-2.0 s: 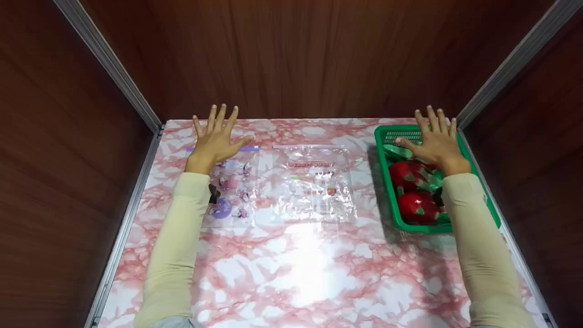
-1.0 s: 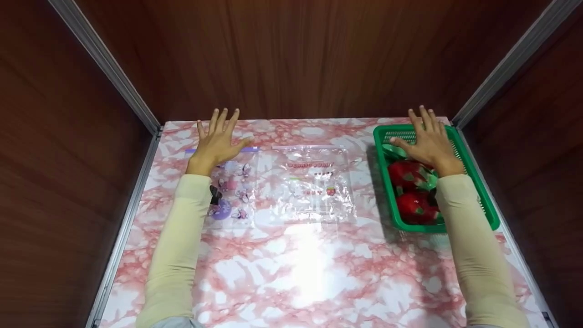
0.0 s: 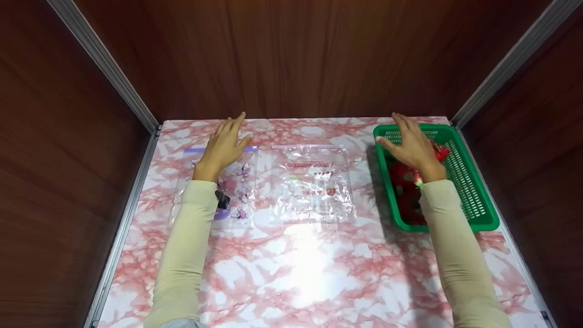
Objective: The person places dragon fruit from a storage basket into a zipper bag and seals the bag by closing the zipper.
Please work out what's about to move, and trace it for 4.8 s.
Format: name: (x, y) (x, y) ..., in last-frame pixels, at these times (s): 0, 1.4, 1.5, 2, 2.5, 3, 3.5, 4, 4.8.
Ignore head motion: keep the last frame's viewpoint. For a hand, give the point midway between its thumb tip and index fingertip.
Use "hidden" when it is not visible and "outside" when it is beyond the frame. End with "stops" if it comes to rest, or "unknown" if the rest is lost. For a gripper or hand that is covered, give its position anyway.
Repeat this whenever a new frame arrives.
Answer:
left hand: (253, 122) (262, 129) (263, 130) (269, 137) (272, 144) (274, 153) (276, 164) (276, 170) (277, 173)
right hand: (389, 124) (370, 133) (368, 134) (361, 141) (357, 150) (355, 157) (351, 164) (352, 169) (349, 174)

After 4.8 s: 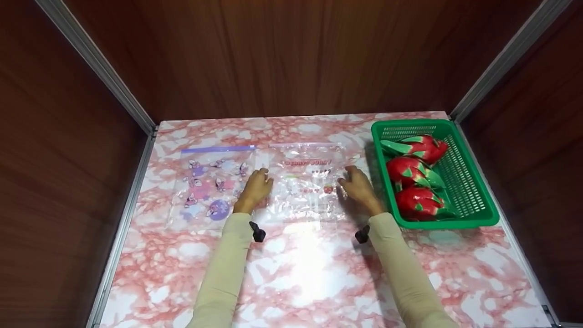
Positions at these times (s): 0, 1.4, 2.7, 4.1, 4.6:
left hand: (275, 172) (273, 176) (268, 165) (280, 155) (305, 144)
right hand: (348, 171) (356, 170) (352, 165) (341, 164) (340, 161)

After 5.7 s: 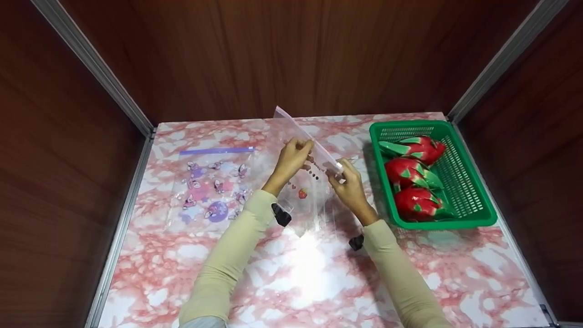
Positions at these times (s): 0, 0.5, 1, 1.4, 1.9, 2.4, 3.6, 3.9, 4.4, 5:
left hand: (316, 142) (317, 147) (314, 151) (316, 151) (316, 157) (311, 160) (285, 155) (284, 153) (293, 153) (304, 156)
right hand: (332, 166) (321, 174) (323, 171) (322, 160) (321, 159) (329, 160) (343, 157) (343, 156) (336, 158) (335, 158)

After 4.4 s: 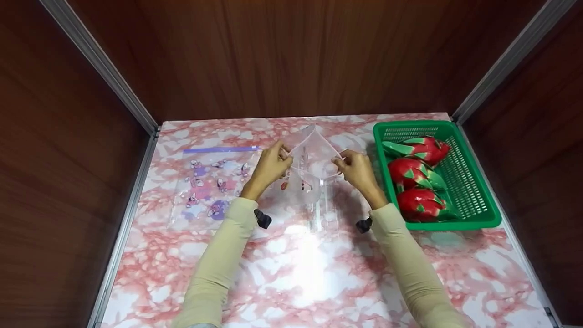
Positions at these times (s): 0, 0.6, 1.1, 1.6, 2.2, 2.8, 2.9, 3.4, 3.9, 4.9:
left hand: (296, 152) (307, 155) (311, 160) (311, 156) (308, 155) stops
right hand: (339, 157) (338, 158) (339, 157) (343, 152) (364, 146) (383, 150) (386, 150) (402, 151) (412, 156) (418, 167)

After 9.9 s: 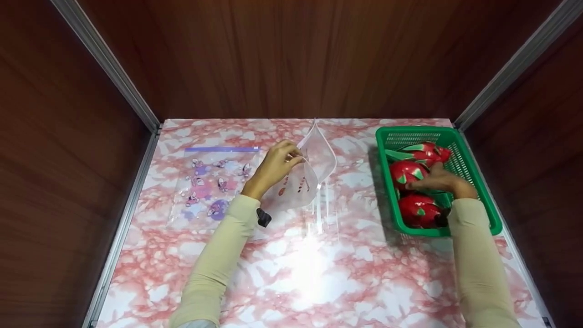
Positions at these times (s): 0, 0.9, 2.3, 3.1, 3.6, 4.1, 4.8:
red dragon fruit with green scales: (413, 174) (412, 168) (410, 153) (400, 148) (395, 146) (385, 145) (373, 142)
right hand: (425, 170) (419, 162) (420, 150) (410, 145) (404, 142) (394, 142) (383, 141)

